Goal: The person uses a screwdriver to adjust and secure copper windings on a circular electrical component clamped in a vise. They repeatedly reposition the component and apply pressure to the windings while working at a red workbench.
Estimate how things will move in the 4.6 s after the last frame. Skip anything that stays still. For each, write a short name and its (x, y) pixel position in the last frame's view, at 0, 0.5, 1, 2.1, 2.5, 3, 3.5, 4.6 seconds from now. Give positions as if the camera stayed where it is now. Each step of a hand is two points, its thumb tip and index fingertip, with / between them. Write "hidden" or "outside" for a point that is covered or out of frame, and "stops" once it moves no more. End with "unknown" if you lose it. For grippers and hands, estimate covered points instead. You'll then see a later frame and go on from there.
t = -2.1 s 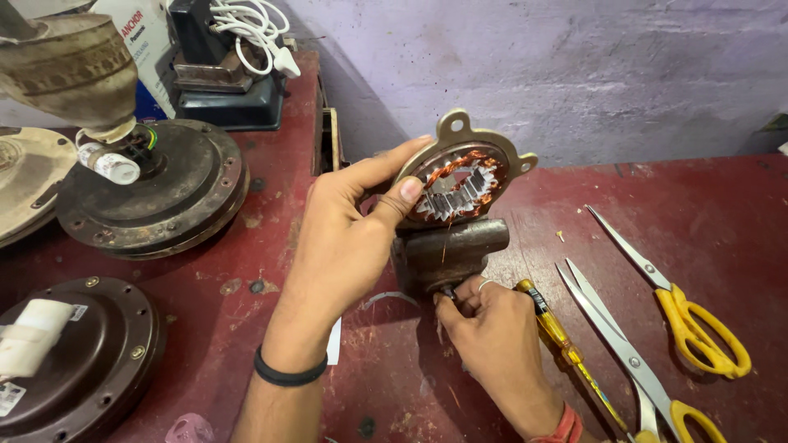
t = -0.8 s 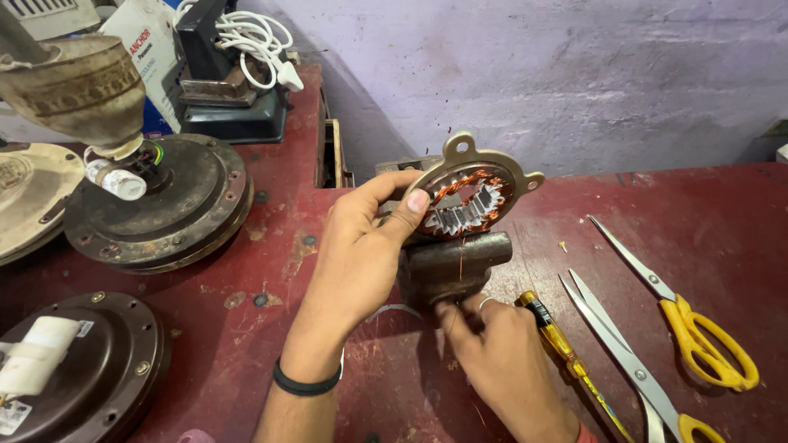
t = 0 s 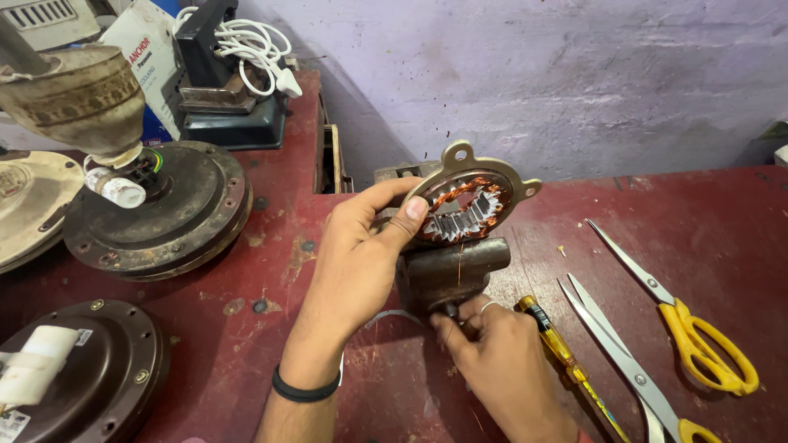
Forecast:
right hand: (436, 314)/(455, 317) (444, 316)/(456, 318) (442, 315)/(450, 320) (452, 308)/(445, 331) (529, 315)/(560, 292) (439, 314)/(457, 323) (448, 314)/(458, 311) (449, 313)/(450, 343)

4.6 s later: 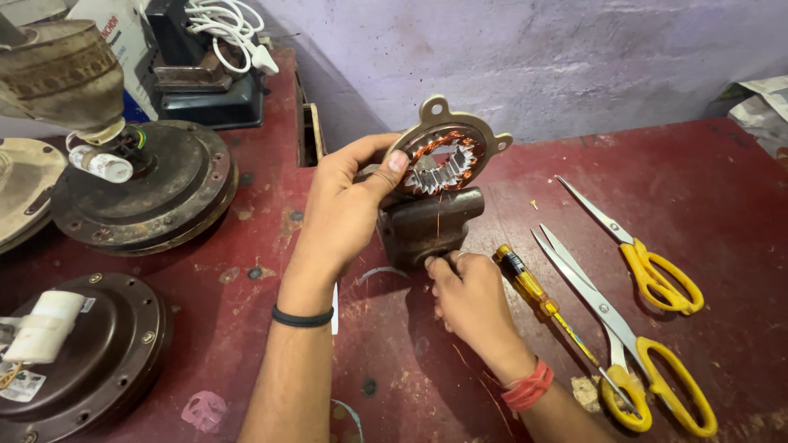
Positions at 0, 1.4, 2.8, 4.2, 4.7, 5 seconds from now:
yellow and black screwdriver: (545, 304) (502, 207) (524, 354) (450, 315) (411, 334) (393, 317)
left hand: (405, 154)/(414, 144) (410, 152)/(419, 141) (409, 156)/(419, 142) (402, 139)/(401, 131) (400, 136)/(404, 141) (404, 135)/(407, 144)
right hand: (433, 263)/(435, 290) (514, 188)/(564, 140) (499, 355)/(496, 309) (381, 309)/(391, 272) (344, 437)/(340, 414) (332, 432)/(338, 407)

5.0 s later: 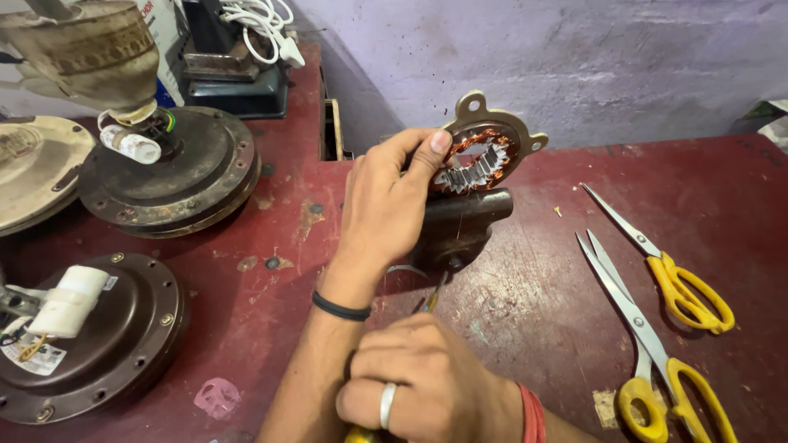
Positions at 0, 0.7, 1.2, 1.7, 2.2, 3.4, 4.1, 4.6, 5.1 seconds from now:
motor stator with copper windings: (477, 156) (476, 162) (475, 160) (476, 166) (464, 183) (467, 178) (463, 167) (464, 170) (466, 173)
yellow and black screwdriver: (419, 317) (559, 138) (564, 84) (554, 49) (538, 73) (680, 133) hidden hidden (328, 318)
left hand: (442, 133)/(440, 142) (443, 178)/(432, 158) (435, 181)/(431, 155) (416, 193)/(432, 152) (426, 196)/(443, 129) (490, 138)/(485, 133) (493, 137)/(451, 189) (492, 149)/(450, 191) (493, 150)/(447, 196)
right hand: (360, 431)/(366, 405) (533, 154)/(534, 142) (524, 157)/(527, 163) (523, 172)/(522, 169) (529, 201)/(526, 183) (532, 179)/(542, 183) (475, 218)/(480, 207) (362, 295)/(365, 271) (320, 357)/(304, 345)

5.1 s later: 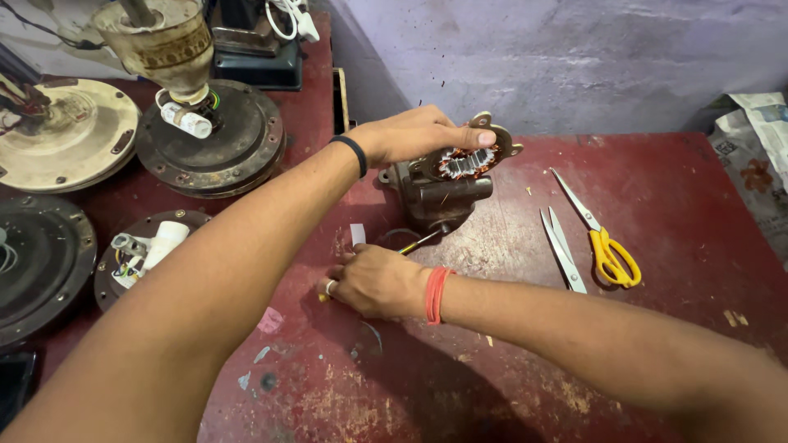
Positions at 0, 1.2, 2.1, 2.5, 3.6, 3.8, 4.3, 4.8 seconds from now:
motor stator with copper windings: (465, 155) (481, 156) (483, 155) (480, 147) (468, 158) (468, 158) (469, 160) (461, 149)
yellow and black screwdriver: (388, 258) (466, 178) (512, 207) (532, 199) (564, 268) stops
left hand: (489, 141)/(448, 172) (501, 148)/(467, 166) (504, 148)/(465, 166) (476, 185)/(461, 133) (429, 214)/(437, 155) (425, 191)/(422, 156) (424, 155)/(420, 152) (411, 166)/(413, 160)
right hand: (343, 294)/(329, 285) (460, 185)/(512, 170) (528, 192)/(532, 208) (547, 186)/(541, 196) (482, 237)/(488, 248) (463, 201)/(481, 199) (516, 164)/(513, 157) (511, 134)/(505, 124)

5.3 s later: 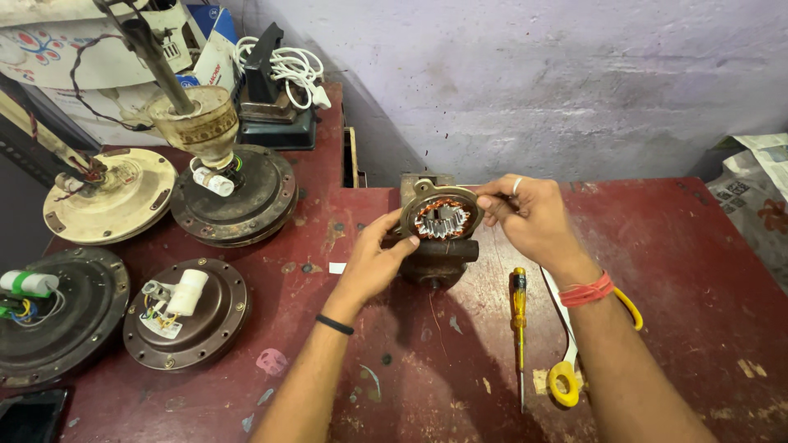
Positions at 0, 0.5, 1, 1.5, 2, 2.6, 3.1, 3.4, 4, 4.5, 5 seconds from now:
yellow and black screwdriver: (520, 325) (520, 325) (520, 325) (520, 325) (520, 325) (521, 313) (525, 284) (508, 305) (347, 347) (350, 313) (350, 305)
left hand: (415, 240)/(415, 210) (435, 226)/(430, 195) (428, 199)/(447, 197) (433, 199)/(446, 184) (434, 196)/(447, 181) (436, 204)/(436, 169) (443, 319)/(425, 302) (396, 288)/(390, 289) (374, 286)/(380, 278) (353, 283)/(358, 285) (347, 275)/(358, 279)
right hand: (481, 199)/(472, 193) (490, 200)/(484, 196) (480, 226)/(479, 212) (485, 221)/(484, 223) (483, 229)/(484, 225) (517, 300)/(526, 281) (535, 278)/(540, 253) (510, 285)/(512, 265) (341, 354)/(305, 331) (348, 320)/(323, 304) (341, 312)/(326, 291)

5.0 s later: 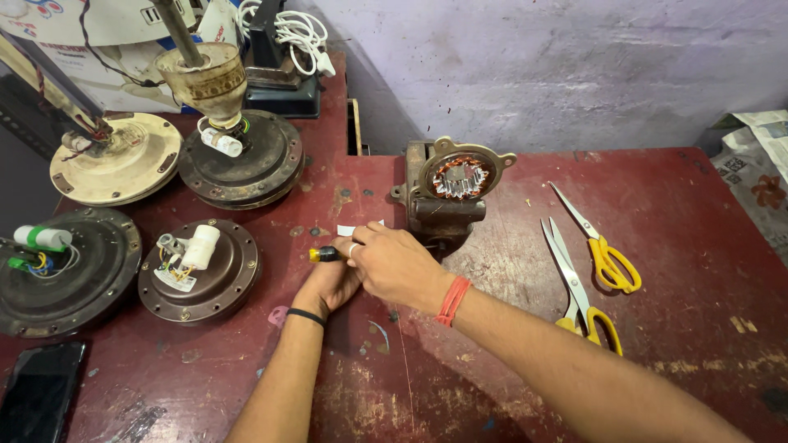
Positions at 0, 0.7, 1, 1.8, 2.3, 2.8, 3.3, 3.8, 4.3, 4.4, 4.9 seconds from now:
yellow and black screwdriver: (367, 250) (367, 246) (383, 237) (471, 203) (497, 207) (508, 246) (535, 237) (416, 272) (381, 250) (379, 251) (375, 243)
left hand: (357, 235)/(369, 239) (329, 232)/(334, 229) (331, 221)/(335, 213) (456, 217)/(465, 171) (435, 159)/(437, 154) (436, 162)/(438, 170) (435, 165)/(440, 166) (384, 184)/(381, 166) (319, 215)/(324, 203) (319, 215)/(324, 204) (292, 208)/(307, 202)
right hand: (356, 263)/(340, 243) (365, 250)/(358, 239) (493, 200)/(498, 181) (470, 228)/(486, 188) (508, 201)/(550, 165) (531, 242)/(548, 241) (568, 229)/(590, 220) (427, 300)/(375, 275) (357, 278)/(319, 257) (351, 273)/(316, 253) (348, 262)/(315, 242)

